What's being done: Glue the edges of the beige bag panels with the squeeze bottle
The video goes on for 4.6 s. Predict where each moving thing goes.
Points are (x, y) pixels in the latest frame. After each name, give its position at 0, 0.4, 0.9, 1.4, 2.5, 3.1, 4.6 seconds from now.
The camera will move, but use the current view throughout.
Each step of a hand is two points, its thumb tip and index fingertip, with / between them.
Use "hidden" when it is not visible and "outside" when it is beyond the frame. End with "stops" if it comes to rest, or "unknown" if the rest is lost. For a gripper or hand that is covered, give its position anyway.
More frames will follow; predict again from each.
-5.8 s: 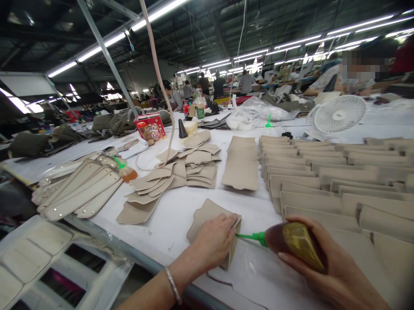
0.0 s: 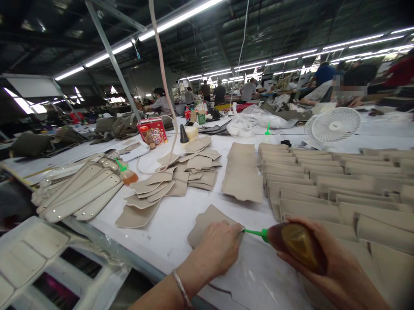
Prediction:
amber squeeze bottle with green nozzle: (292, 244) (296, 246) (294, 246) (294, 251) (292, 268) (292, 273) (292, 245)
left hand: (231, 238)/(242, 235) (232, 238)/(242, 237) (233, 236)/(242, 237) (233, 236)/(245, 229) (232, 237)/(240, 225) (233, 237)/(240, 225) (232, 235)/(242, 228)
right hand: (282, 249)/(289, 224) (285, 248)/(291, 223) (285, 250)/(290, 226) (282, 257)/(287, 230) (283, 275)/(283, 241) (283, 274)/(283, 239) (283, 247)/(288, 224)

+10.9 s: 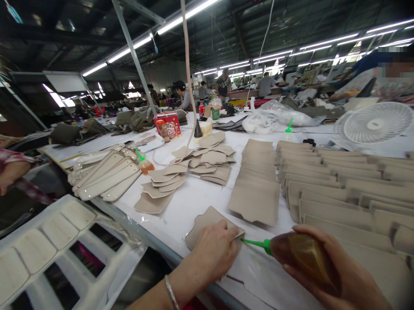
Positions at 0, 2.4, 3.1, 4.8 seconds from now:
amber squeeze bottle with green nozzle: (301, 257) (295, 282) (300, 266) hidden
left hand: (231, 240)/(239, 241) (230, 237)/(239, 228) (232, 237)/(244, 229) (231, 236)/(240, 225)
right hand: (288, 260)/(296, 233) (286, 277)/(289, 248) (289, 264)/(296, 239) unknown

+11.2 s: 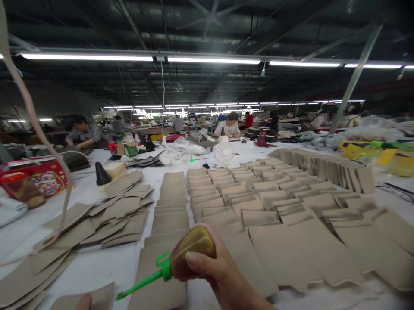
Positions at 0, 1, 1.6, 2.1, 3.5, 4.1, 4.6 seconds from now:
amber squeeze bottle with green nozzle: (189, 256) (172, 250) (121, 275) (125, 269) (132, 283) (125, 298) outside
right hand: (188, 260)/(190, 239) (159, 271)/(171, 230) (111, 291)/(119, 256) (116, 282)/(123, 254) (119, 300)/(136, 260) outside/(128, 272) outside/(120, 286)

